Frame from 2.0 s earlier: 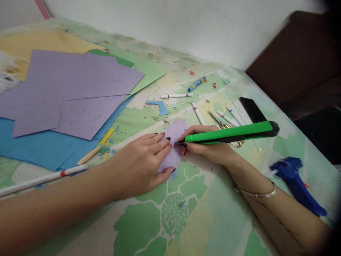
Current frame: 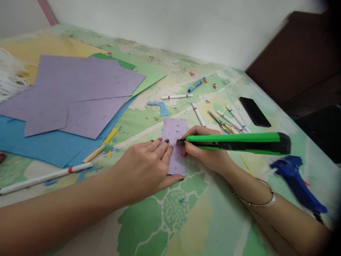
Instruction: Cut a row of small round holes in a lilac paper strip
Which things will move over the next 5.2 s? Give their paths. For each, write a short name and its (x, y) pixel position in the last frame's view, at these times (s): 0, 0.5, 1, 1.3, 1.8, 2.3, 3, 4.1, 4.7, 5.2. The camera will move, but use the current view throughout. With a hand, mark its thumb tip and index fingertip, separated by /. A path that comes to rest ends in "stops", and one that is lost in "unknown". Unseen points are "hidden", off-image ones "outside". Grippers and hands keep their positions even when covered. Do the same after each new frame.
lilac paper strip with holes: (174, 147) (173, 146) (173, 147) (173, 148) (173, 150) (174, 150) (174, 150) (173, 149) (170, 141) (168, 133)
green utility knife: (235, 143) (238, 148) (237, 143) (237, 143) (239, 144) (237, 145) (239, 149) (216, 164) (230, 165) (242, 158)
right hand: (186, 144)/(184, 142) (185, 143)/(184, 141) (186, 143)/(186, 143) (185, 143)/(185, 143) (185, 143)/(186, 143) (186, 144)/(185, 143) (186, 145)/(184, 143) (187, 136)/(183, 130) (192, 153)/(190, 145) (186, 146)/(189, 142)

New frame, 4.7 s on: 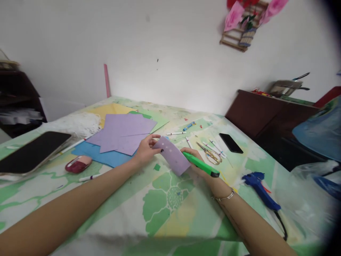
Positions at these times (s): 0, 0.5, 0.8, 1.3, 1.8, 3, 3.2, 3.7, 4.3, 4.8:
lilac paper strip with holes: (172, 155) (171, 149) (170, 147) (172, 149) (172, 151) (169, 169) stops
green utility knife: (200, 164) (202, 158) (201, 170) (207, 182) (208, 183) (196, 153) (195, 154) (195, 154) (196, 154) (198, 156)
left hand: (165, 143)/(164, 139) (161, 136)/(162, 132) (161, 136)/(163, 136) (171, 152)/(174, 148) (171, 154)/(176, 152) (166, 166)/(163, 163) stops
right hand: (182, 159)/(182, 156) (178, 152)/(181, 154) (178, 151)/(184, 152) (181, 153)/(188, 155) (181, 154)/(187, 155) (171, 160)/(173, 159) (170, 162)/(171, 163) stops

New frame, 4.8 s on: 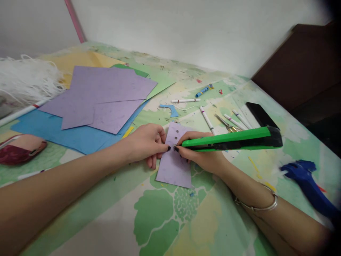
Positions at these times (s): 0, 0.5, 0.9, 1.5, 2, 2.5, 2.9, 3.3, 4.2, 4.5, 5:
lilac paper strip with holes: (175, 156) (175, 156) (175, 156) (175, 155) (175, 156) (175, 154) (182, 161) stops
green utility knife: (230, 141) (232, 144) (226, 139) (223, 136) (225, 134) (233, 136) (232, 136) (239, 133) (230, 139) (231, 139) (235, 140)
left hand: (167, 151)/(165, 146) (167, 151)/(165, 146) (166, 151)/(166, 146) (166, 151)/(165, 148) (167, 151)/(165, 147) (168, 147)/(164, 148) (172, 158)/(159, 162) (174, 174)/(185, 143) (173, 167)/(181, 146) stops
right hand: (177, 148)/(178, 150) (178, 148)/(180, 151) (175, 150)/(177, 149) (177, 152)/(177, 149) (177, 149)/(179, 148) (179, 144)/(182, 146) (182, 149)/(185, 145) (185, 149)/(189, 146) (182, 157)/(182, 155) stops

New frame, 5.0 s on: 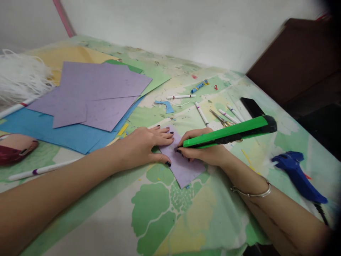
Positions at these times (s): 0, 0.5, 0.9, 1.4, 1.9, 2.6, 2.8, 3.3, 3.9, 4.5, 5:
lilac paper strip with holes: (180, 156) (180, 156) (180, 156) (180, 156) (181, 156) (178, 154) (177, 153) (175, 152) (175, 151) stops
green utility knife: (228, 133) (225, 133) (223, 132) (224, 133) (224, 132) (230, 133) (230, 134) (232, 138) (238, 145) (232, 133) (235, 139)
left hand: (170, 162)/(176, 142) (170, 162)/(174, 141) (169, 161)/(174, 142) (170, 162)/(174, 142) (169, 159)/(174, 144) (173, 162)/(170, 144) (175, 162)/(170, 143) (175, 161)/(166, 144) (173, 161)/(166, 145) (179, 162)/(159, 161) (175, 163)/(177, 143)

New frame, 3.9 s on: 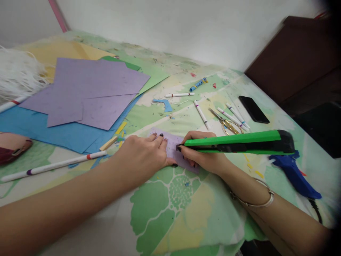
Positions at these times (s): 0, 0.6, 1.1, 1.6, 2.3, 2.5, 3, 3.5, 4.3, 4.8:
lilac paper strip with holes: (174, 150) (171, 148) (171, 150) (171, 150) (174, 147) (170, 152) (168, 154) (174, 159) stops
green utility knife: (237, 144) (231, 132) (234, 137) (237, 140) (226, 127) (224, 126) (225, 126) (222, 129) (228, 134) (226, 133)
left hand: (172, 159)/(164, 144) (178, 160)/(158, 159) (174, 162)/(175, 141) (175, 162)/(174, 141) (183, 169)/(166, 152) (163, 170)/(170, 150) (155, 177)/(171, 154) (178, 206)/(172, 159) (167, 190)/(176, 152) (159, 199)/(175, 154)

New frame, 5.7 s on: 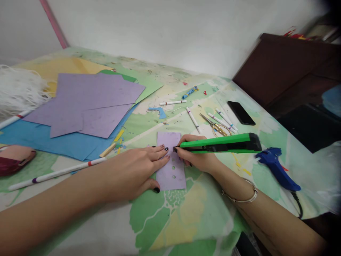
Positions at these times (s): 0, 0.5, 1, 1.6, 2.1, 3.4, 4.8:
lilac paper strip with holes: (171, 161) (171, 161) (171, 160) (172, 159) hidden (174, 160) (156, 122)
green utility knife: (220, 144) (219, 148) (219, 147) (213, 136) (213, 132) (215, 136) (216, 118)
left hand: (160, 183)/(171, 158) (160, 188)/(171, 158) (161, 190)/(171, 158) (176, 188)/(170, 156) unknown
right hand: (175, 150)/(180, 153) (177, 150)/(180, 154) (176, 149)/(179, 154) (175, 148)/(178, 151) (175, 147)/(176, 150) (178, 147)/(181, 152) (199, 138)/(194, 129)

